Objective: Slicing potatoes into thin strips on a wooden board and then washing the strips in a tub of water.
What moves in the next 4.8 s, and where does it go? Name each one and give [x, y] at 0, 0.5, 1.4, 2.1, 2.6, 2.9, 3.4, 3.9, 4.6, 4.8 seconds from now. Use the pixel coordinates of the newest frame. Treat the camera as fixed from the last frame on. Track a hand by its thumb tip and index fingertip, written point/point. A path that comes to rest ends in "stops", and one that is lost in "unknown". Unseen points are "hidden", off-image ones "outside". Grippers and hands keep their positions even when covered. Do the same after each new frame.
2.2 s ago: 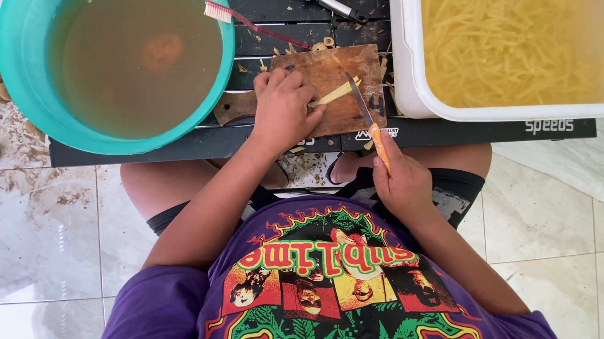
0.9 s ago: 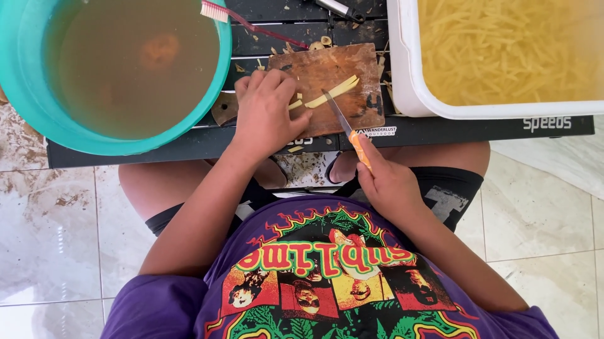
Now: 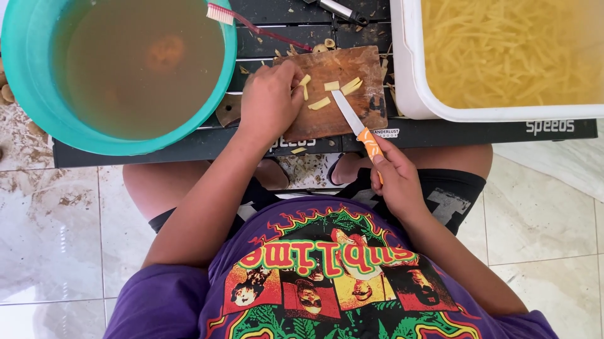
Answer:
orange-handled knife: [361, 131] [366, 131] [378, 115] [380, 117] stops
small stack of potato slices: [332, 90] [334, 85] [356, 92] [359, 95] [363, 96] stops
left hand: [294, 87]/[293, 85] [319, 85]/[328, 78] [339, 82]/[356, 85] [346, 87]/[358, 89] [354, 90]/[360, 87] [352, 98]/[357, 89] [337, 93]/[348, 82] [341, 83]/[343, 82] [356, 92]/[353, 90] [356, 95]/[354, 89]
right hand: [377, 157]/[370, 134] [387, 157]/[378, 135] [398, 139]/[390, 121] [401, 142]/[394, 121] stops

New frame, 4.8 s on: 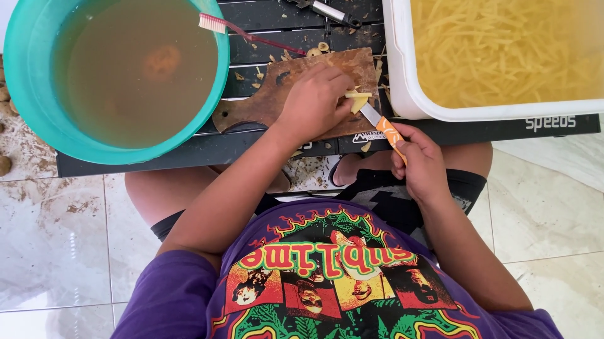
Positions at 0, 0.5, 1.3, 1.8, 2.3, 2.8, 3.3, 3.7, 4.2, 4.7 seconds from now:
orange-handled knife: [377, 121] [378, 120] [375, 120] [368, 126] [366, 125] [383, 129] [532, 20] [518, 12] [517, 22] [514, 23]
small stack of potato slices: [358, 100] [358, 100] [352, 101] [340, 103] [339, 103] [349, 99] outside outside hidden hidden
left hand: [350, 97]/[347, 91] [350, 106]/[354, 90] [310, 112]/[309, 101] [314, 95]/[319, 93] [317, 101]/[321, 93] [289, 97]/[303, 85] [282, 109]/[298, 98] stops
right hand: [398, 142]/[389, 125] [399, 142]/[391, 124] [398, 142]/[390, 125] [391, 146]/[379, 129] [389, 147]/[380, 128] [412, 155]/[398, 131] [561, 62]/[547, 38] [539, 50]/[535, 20] [541, 53]/[530, 27] [539, 51]/[531, 27]

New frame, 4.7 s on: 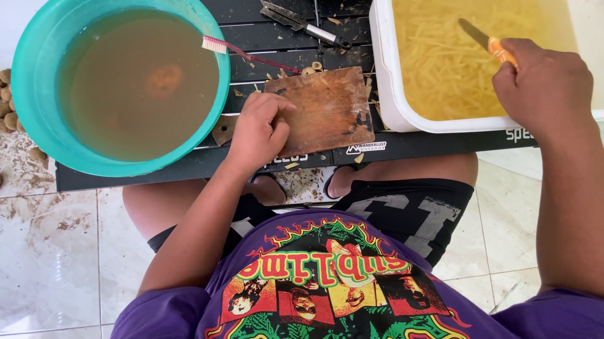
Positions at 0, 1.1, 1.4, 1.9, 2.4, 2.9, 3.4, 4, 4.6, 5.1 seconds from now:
orange-handled knife: [490, 43] [326, 116] [308, 124] stops
bunch of thin potato strips: [458, 68] [458, 68] [458, 68] [452, 56] [509, 11] [519, 1] [494, 32] [474, 65] [488, 38] [512, 9]
left hand: [277, 120]/[292, 113] [326, 72]/[321, 80] [428, 56]/outside [416, 76]/outside [494, 49]/outside [492, 5]/outside [454, 31]/[478, 26] [426, 101]/[458, 25] [482, 75]/outside [483, 39]/outside
right hand: [513, 68]/[505, 47] [345, 148]/[340, 128] [521, 41]/[535, 6] [490, 25]/outside [509, 31]/outside [539, 26]/[541, 4] [536, 50]/[514, 24] [505, 102]/[514, 59] [494, 74]/[484, 25] [508, 50]/[521, 9]

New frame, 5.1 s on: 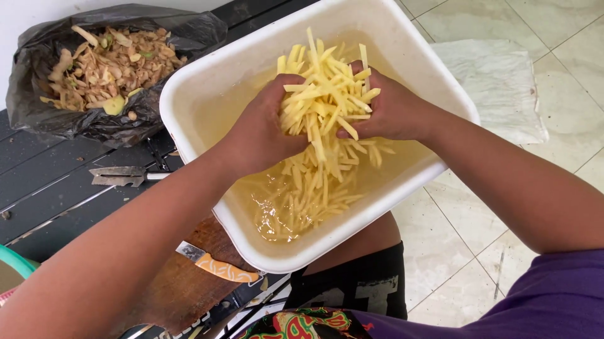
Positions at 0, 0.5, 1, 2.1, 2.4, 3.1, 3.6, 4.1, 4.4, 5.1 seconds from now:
bunch of thin potato strips: [323, 94] [325, 91] [331, 98] [330, 115] [328, 117] [306, 118] [316, 113] [328, 169] [328, 169] [325, 160]
left hand: [306, 141]/[306, 87] [297, 122]/[301, 102] [282, 128]/[301, 101] [297, 130]/[303, 117] [291, 121]/[286, 99] [305, 145]/[269, 65] [312, 151]/[296, 74] [273, 183]/[326, 165] [286, 191]/[286, 109] [308, 210]/[293, 120]
right hand: [340, 133]/[332, 90] [354, 108]/[343, 67] [349, 114]/[336, 73] [345, 115]/[336, 92] [343, 132]/[335, 105] [306, 115]/[306, 59] [326, 139]/[306, 82] [387, 173]/[350, 145] [362, 118]/[364, 78] [356, 174]/[326, 129]

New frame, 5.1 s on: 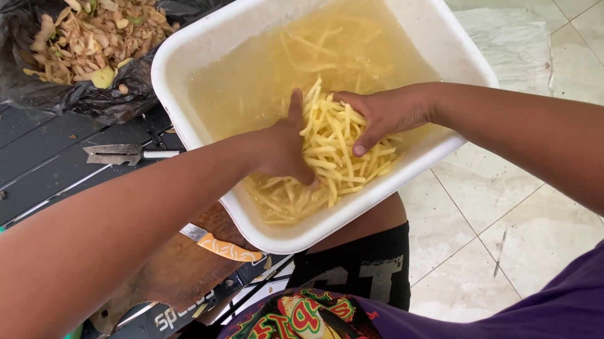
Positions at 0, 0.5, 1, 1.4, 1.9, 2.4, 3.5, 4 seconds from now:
bunch of thin potato strips: [332, 137] [341, 76] [373, 42] [364, 45] [368, 41] [370, 43] [362, 54] [355, 59]
left hand: [313, 190]/[297, 93] [326, 133]/[311, 20] [360, 109]/outside [359, 104]/outside [355, 99]/outside [352, 93]/outside [337, 97]/[339, 34] [310, 92]/[326, 50]
right hand: [364, 152]/[331, 104] [361, 125]/[335, 46] [376, 104]/[373, 1] [361, 109]/[368, 9] [356, 112]/[372, 8] [354, 116]/[376, 10] [371, 95]/[382, 36] [376, 88]/[378, 30]

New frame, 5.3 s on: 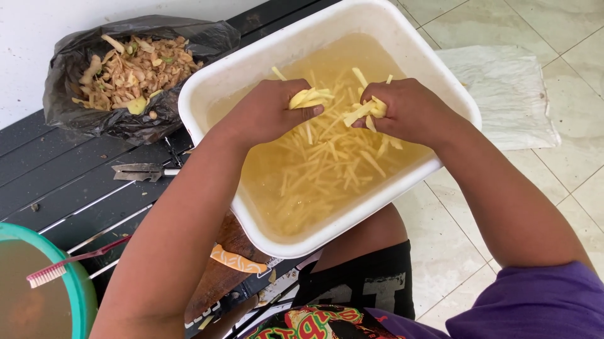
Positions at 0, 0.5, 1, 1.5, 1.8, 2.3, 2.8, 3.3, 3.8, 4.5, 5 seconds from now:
bunch of thin potato strips: [338, 107] [337, 110] [335, 111] [336, 111] [335, 112] [333, 113] [331, 117] [327, 122] [330, 126] [323, 135] [321, 136]
left hand: [314, 109]/[308, 104] [306, 113]/[311, 109] [296, 117]/[316, 98] [305, 110]/[308, 109] [297, 118]/[308, 109] [302, 114]/[303, 114] [297, 99]/[297, 108] [294, 114]/[296, 93] [305, 113]/[305, 121] [302, 127]/[276, 86] [311, 157]/[306, 112]
right hand: [364, 119]/[367, 108] [364, 115]/[364, 105] [368, 114]/[364, 114] [368, 112]/[363, 107] [380, 111]/[362, 97] [373, 107]/[361, 98] [372, 98]/[364, 93] [358, 126]/[356, 118] [358, 111]/[356, 111] [320, 114]/[316, 72] [337, 155]/[309, 113]

